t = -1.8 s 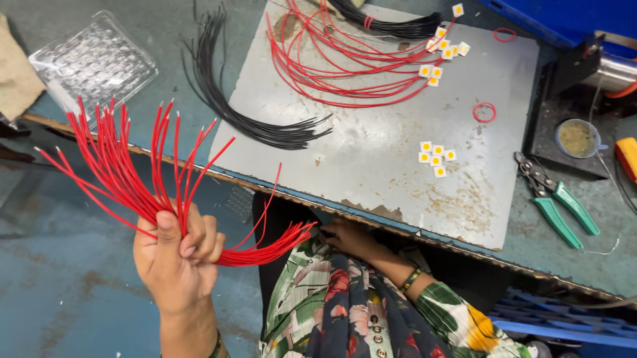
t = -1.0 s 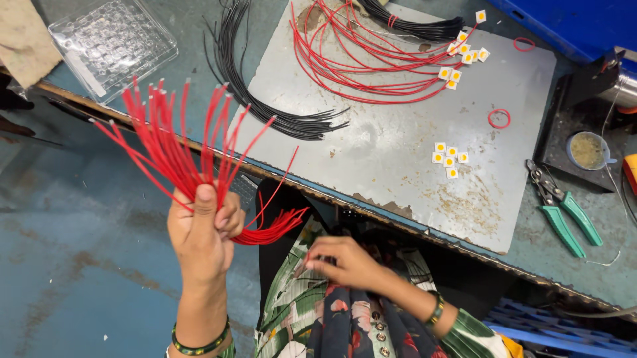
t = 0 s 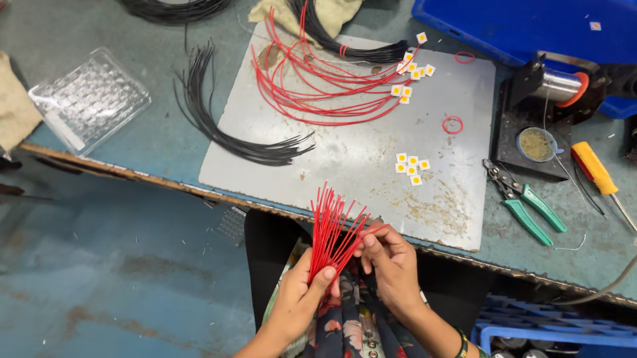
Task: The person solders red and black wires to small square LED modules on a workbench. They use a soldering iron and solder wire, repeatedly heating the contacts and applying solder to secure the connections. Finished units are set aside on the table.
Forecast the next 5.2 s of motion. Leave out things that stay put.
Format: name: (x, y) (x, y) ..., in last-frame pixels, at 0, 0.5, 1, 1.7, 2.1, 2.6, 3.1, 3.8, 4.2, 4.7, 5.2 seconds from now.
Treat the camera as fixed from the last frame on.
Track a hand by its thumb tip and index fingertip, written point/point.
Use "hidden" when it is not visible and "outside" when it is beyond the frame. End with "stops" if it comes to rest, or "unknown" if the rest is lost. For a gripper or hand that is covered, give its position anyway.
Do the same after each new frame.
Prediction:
large bundle of red wires: (324, 257) (317, 240) (321, 239) (322, 237) (317, 236) (316, 233) (319, 236) (322, 236) (260, 222) outside (360, 12)
small bunch of red wires: hidden hidden hidden hidden (351, 239) (351, 238) (350, 236) (349, 237) (375, 265) (418, 216) (437, 193)
left hand: (331, 265)/(336, 266) (327, 252)/(330, 249) (333, 249)/(337, 242) (333, 246)/(337, 242) (327, 245)/(331, 244) (327, 244)/(332, 241) (331, 246)/(332, 244) (332, 243)/(337, 240) (272, 224)/(285, 232) outside (394, 34)/(384, 24)
right hand: (370, 237)/(362, 237) (354, 257)/(348, 238) (353, 238)/(347, 238) (355, 239)/(351, 239) (353, 234)/(351, 238) (352, 232)/(353, 240) (353, 231)/(349, 235) (351, 234)/(347, 235) (382, 252)/(384, 257) (440, 200)/(433, 199) (415, 193)/(410, 192)

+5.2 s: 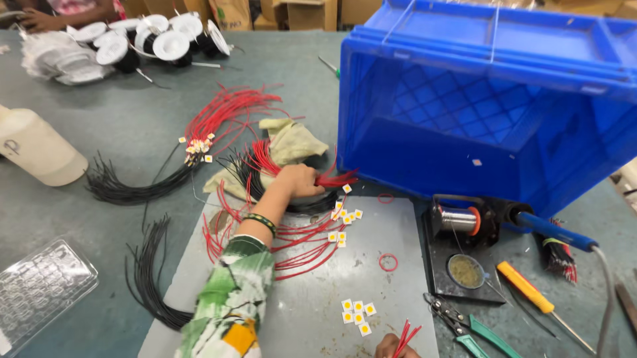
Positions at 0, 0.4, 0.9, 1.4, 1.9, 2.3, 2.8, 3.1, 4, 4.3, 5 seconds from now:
large bundle of red wires: (294, 179) (283, 179) (283, 190) stops
small bunch of red wires: (401, 345) outside outside outside outside outside outside outside outside outside outside
left hand: (326, 191)/(318, 182) (312, 181)/(308, 170) (230, 280)/(242, 272) outside/(325, 357) outside outside outside outside outside outside outside
right hand: (377, 349)/(374, 347) outside outside outside outside outside outside outside outside outside outside

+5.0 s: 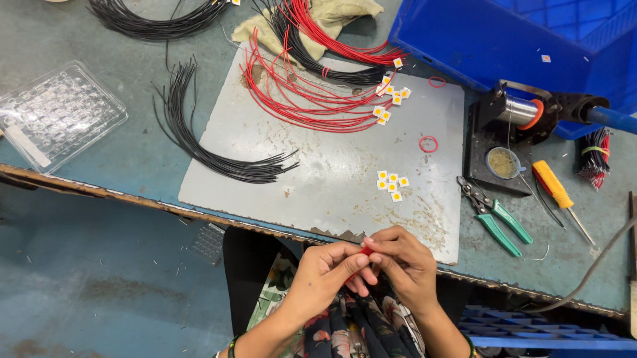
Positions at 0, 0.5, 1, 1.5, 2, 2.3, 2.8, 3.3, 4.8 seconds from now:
small bunch of red wires: (361, 261) (362, 260) (365, 259) (367, 257) (367, 244) (372, 234) (386, 181) (388, 184) (392, 181)
left hand: (362, 256)/(372, 261) (361, 254)/(373, 259) (363, 253)/(374, 260) (364, 252)/(374, 258) (398, 218)/(406, 226) (461, 174)/(461, 185) (478, 161)/(462, 165) (460, 151)/(459, 147) (467, 149)/(462, 145)
right hand: (375, 255)/(370, 244) (375, 255)/(371, 241) (379, 253)/(379, 236) (380, 251)/(380, 234) (375, 254)/(364, 225) (340, 267)/(323, 272) (381, 194)/(358, 198) (396, 190)/(374, 190) (397, 193)/(373, 191)

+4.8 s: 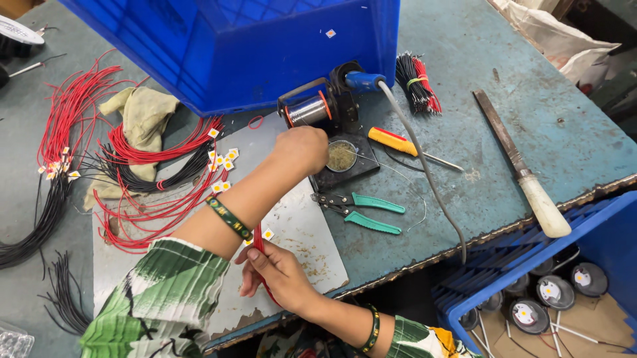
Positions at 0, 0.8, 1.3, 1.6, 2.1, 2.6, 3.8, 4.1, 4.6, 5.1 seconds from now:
small bunch of red wires: (258, 237) (253, 241) (263, 241) (263, 239) (237, 247) (29, 276) (152, 276) stops
left hand: (317, 154)/(315, 149) (318, 159)/(312, 168) (318, 163)/(318, 156) (319, 172)/(315, 171) (284, 152)/(279, 151) outside (217, 264)/(210, 259) stops
right hand: (255, 252)/(239, 262) (245, 263)/(234, 273) (253, 252)/(244, 259) (255, 249)/(246, 257) (243, 270)/(234, 278) outside (255, 248)/(248, 230) (246, 234)/(234, 232) (264, 232)/(243, 231) (278, 157)/(282, 159)

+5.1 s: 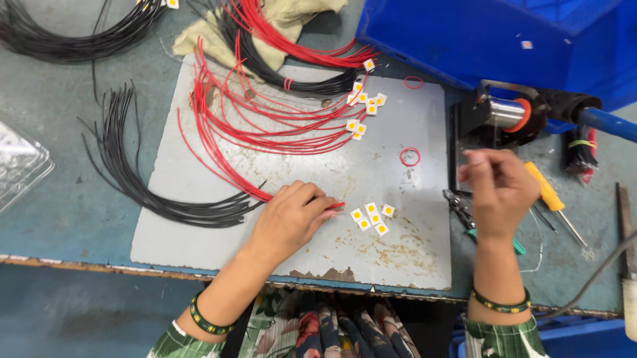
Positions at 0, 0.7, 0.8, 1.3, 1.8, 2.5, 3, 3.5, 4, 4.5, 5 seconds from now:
small bunch of red wires: (239, 183) (225, 186) (226, 188) (245, 183) stops
blue soldering iron: (605, 121) (598, 133) (598, 132) outside (498, 218) (459, 229) (460, 230) (459, 232) (452, 232) stops
single red wire: hidden hidden hidden (245, 193) (262, 188) stops
left hand: (332, 217)/(333, 204) (320, 243)/(318, 234) (318, 237)/(317, 229) (334, 219)/(336, 210) (339, 217)/(340, 210) (340, 211)/(341, 204) (343, 213)/(341, 207) stops
right hand: (473, 155)/(468, 157) (573, 129)/(604, 125) (578, 123)/(595, 121) outside (497, 222)/(505, 201) (440, 228)/(453, 212) (439, 227)/(450, 213) (439, 228)/(450, 214) (429, 229)/(441, 214) (435, 231)/(445, 214) (429, 229)/(441, 216)

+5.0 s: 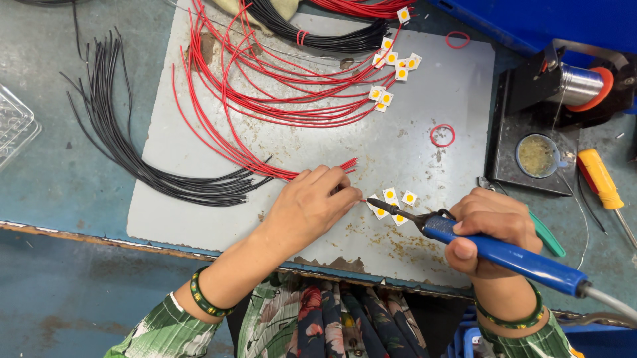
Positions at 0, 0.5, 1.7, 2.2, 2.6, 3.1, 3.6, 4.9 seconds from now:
blue soldering iron: (483, 246) (481, 250) (532, 231) (609, 202) (636, 203) (597, 217) (608, 217) (566, 217)
single red wire: (268, 171) (269, 170) (268, 172) (263, 120) (269, 106) hidden hidden hidden
square white-and-yellow LED module: (373, 202) (373, 202) (373, 203) (383, 130) (383, 101) stops
left hand: (352, 203)/(355, 197) (354, 203)/(356, 198) (352, 204)/(352, 200) (354, 143)/(350, 138) (376, 127)/(376, 103) (369, 204)/(365, 185) (375, 196)/(398, 191) (363, 184)/(359, 176)
right hand: (455, 237)/(471, 219) (451, 242)/(466, 221) (532, 243)/(554, 217) outside outside (609, 231)/(612, 191) (627, 231)/(628, 190) (569, 224)/(575, 192)

